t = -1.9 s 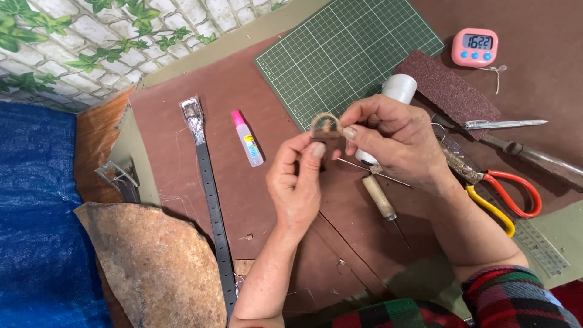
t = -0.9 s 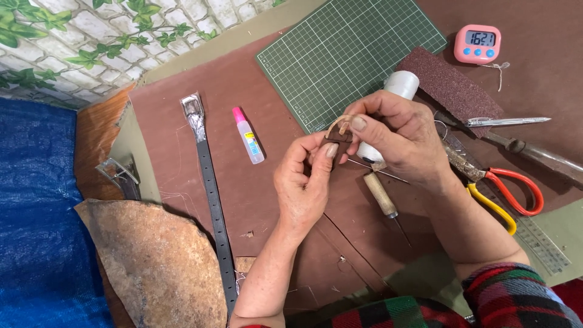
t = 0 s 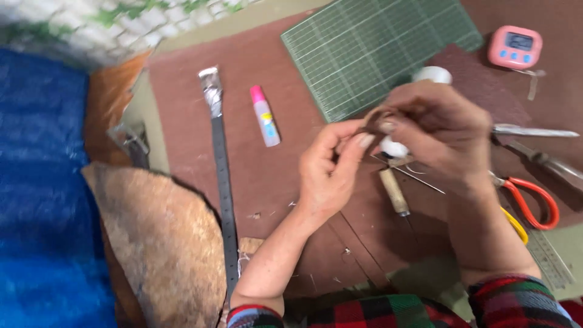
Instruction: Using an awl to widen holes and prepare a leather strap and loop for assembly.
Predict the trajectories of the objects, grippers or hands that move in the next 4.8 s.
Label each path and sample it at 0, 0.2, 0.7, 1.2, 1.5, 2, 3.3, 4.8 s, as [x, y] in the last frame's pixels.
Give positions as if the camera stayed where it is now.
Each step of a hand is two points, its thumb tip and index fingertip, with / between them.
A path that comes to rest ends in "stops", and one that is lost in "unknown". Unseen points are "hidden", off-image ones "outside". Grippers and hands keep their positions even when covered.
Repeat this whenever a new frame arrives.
brown leather strap with buckle: [373, 135] [375, 133] [366, 127] [355, 122] [333, 194] [364, 182] [360, 175] [384, 208]
black belt with silver buckle: [224, 187] [224, 187] [224, 187] [224, 187] [224, 187] [212, 84] [250, 182] [250, 182]
left hand: [365, 138]/[367, 128] [364, 140]/[369, 128] [355, 137]/[358, 125] [339, 132]/[341, 116] [331, 119]/[327, 98] [219, 90]/[200, 80] [187, 86]/[177, 82] [394, 136]/[392, 120]
right hand: [384, 121]/[391, 107] [385, 126]/[392, 101] [400, 110]/[408, 90] [353, 139]/[355, 113] [367, 128]/[369, 118] [390, 128]/[387, 114] [367, 127]/[361, 113] [410, 115]/[403, 109]

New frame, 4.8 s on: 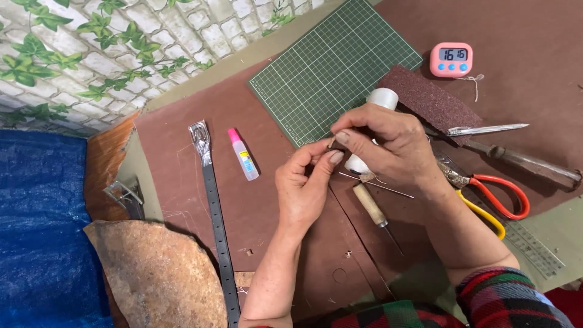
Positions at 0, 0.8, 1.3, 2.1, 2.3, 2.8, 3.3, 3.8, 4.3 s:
left hand: [341, 154]/[336, 140] [329, 148]/[326, 137] [332, 149]/[327, 137] [333, 151]/[328, 140] [332, 153]/[328, 140] [339, 153]/[335, 141] [332, 150]/[327, 139] [314, 144]/[307, 131] [319, 143]/[314, 130]
right hand: [344, 135]/[337, 131] [341, 130]/[339, 127] [339, 131]/[337, 127] [332, 133]/[330, 135] [333, 131]/[334, 132] [339, 128]/[343, 127] [342, 126]/[340, 110] [317, 148]/[317, 134] [323, 143]/[325, 139]

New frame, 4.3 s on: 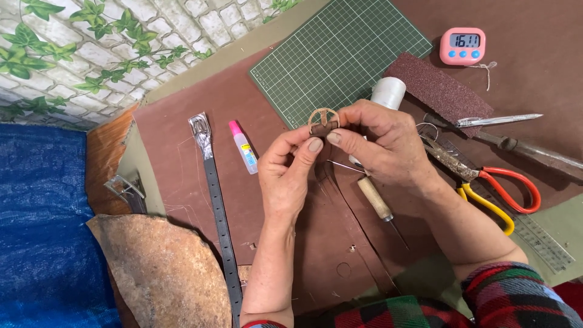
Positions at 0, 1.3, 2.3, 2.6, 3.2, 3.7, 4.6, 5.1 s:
brown leather strap with buckle: [340, 210] [341, 208] [342, 209] [341, 208] [340, 225] [363, 278] outside [351, 259]
left hand: [323, 137]/[318, 124] [325, 139]/[330, 137] [326, 142]/[331, 141] [320, 138]/[323, 133] [285, 136]/[307, 114] [319, 207]/[318, 194] outside [277, 184]/[282, 185]
right hand: [328, 138]/[330, 133] [342, 129]/[329, 101] [347, 138]/[342, 131] [341, 134]/[332, 126] [324, 137]/[326, 133] [329, 197]/[338, 198] [310, 316]/[301, 292] [386, 307]/[380, 296]

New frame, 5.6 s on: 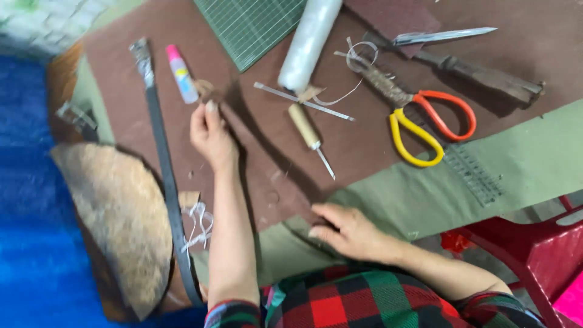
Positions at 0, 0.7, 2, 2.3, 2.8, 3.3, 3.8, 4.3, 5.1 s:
brown leather strap with buckle: [271, 171] [263, 175] [275, 177] [275, 169] [271, 177] [253, 193] [251, 196] [259, 194] [259, 195]
wooden-handled awl: [306, 128] [306, 128] [306, 128] [306, 128] [306, 128] [306, 128] [306, 128] [337, 117] [368, 108]
small leather loop with thread: hidden hidden hidden hidden hidden hidden [242, 130] [242, 130] [256, 119]
tiny square leather scrap: [284, 184] [284, 184] [246, 106] [261, 131] [247, 137] stops
left hand: [211, 108]/[209, 105] [213, 111]/[212, 105] [209, 107]/[214, 106] [191, 108]/[197, 102] [191, 108]/[200, 101] [194, 110]/[202, 107] [218, 111]/[226, 110] [211, 109]/[218, 108] [221, 110]/[227, 108]
right hand: [314, 230]/[309, 208] [264, 191]/[262, 179] [237, 109]/[229, 100] [257, 127]/[254, 126] [270, 159]/[267, 162] [272, 170]/[281, 174] [264, 133]/[264, 134] [272, 116]/[274, 118] [261, 109]/[260, 113]

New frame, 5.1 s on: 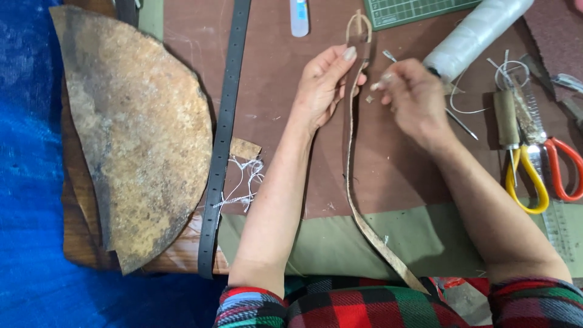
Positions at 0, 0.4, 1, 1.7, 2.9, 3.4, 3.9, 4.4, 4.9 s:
brown leather strap with buckle: [350, 173] [351, 173] [353, 174] [353, 168] [360, 169] [356, 169] [359, 170] [362, 171] [366, 168]
small leather loop with thread: [380, 84] [380, 78] [378, 71] [391, 77] [384, 75] stops
left hand: [354, 56]/[359, 56] [357, 53]/[366, 53] [369, 59]/[375, 56] [372, 67]/[377, 69] [368, 59]/[372, 57] [369, 62]/[375, 61] [369, 61]/[372, 57] [369, 59]/[371, 57] [368, 62]/[366, 65]
right hand: [387, 74]/[385, 78] [388, 70]/[394, 65] [388, 72]/[396, 62] [407, 75]/[406, 62] [392, 75]/[399, 67] [391, 73]/[398, 65] [386, 77]/[392, 70] [391, 78]/[394, 73] [420, 76]/[398, 69]

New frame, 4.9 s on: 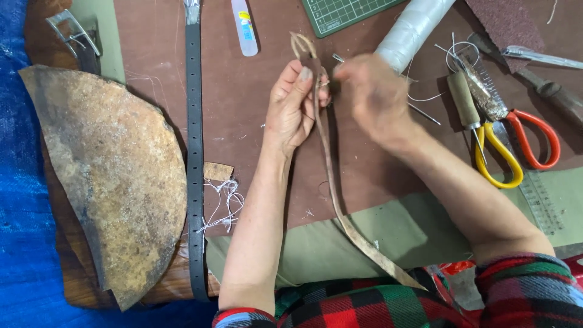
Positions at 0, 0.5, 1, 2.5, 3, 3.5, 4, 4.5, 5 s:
brown leather strap with buckle: [330, 173] [334, 175] [331, 178] [344, 176] [340, 176] [359, 181] [369, 181] stops
black belt with silver buckle: [194, 141] [194, 141] [194, 141] [194, 141] [194, 141] [194, 141] [194, 141] [200, 171] [147, 171]
small leather loop with thread: [324, 84] [325, 83] [337, 88] hidden hidden hidden hidden hidden hidden
short white thread piece: hidden hidden [342, 107] [271, 131] stops
left hand: [310, 72]/[310, 75] [306, 75]/[309, 70] [316, 76]/[317, 79] [313, 72]/[315, 75] [330, 77]/[332, 75] [335, 78]/[333, 69] [202, 122]/[199, 131] [222, 226]/[189, 221] [145, 186]/[145, 183]
right hand: [357, 78]/[340, 74] [348, 73]/[342, 67] [341, 87]/[338, 94] [354, 78]/[345, 59] [339, 75]/[337, 66] [341, 72]/[342, 71] [343, 72]/[344, 84] [344, 76]/[341, 84] [344, 77]/[352, 89]

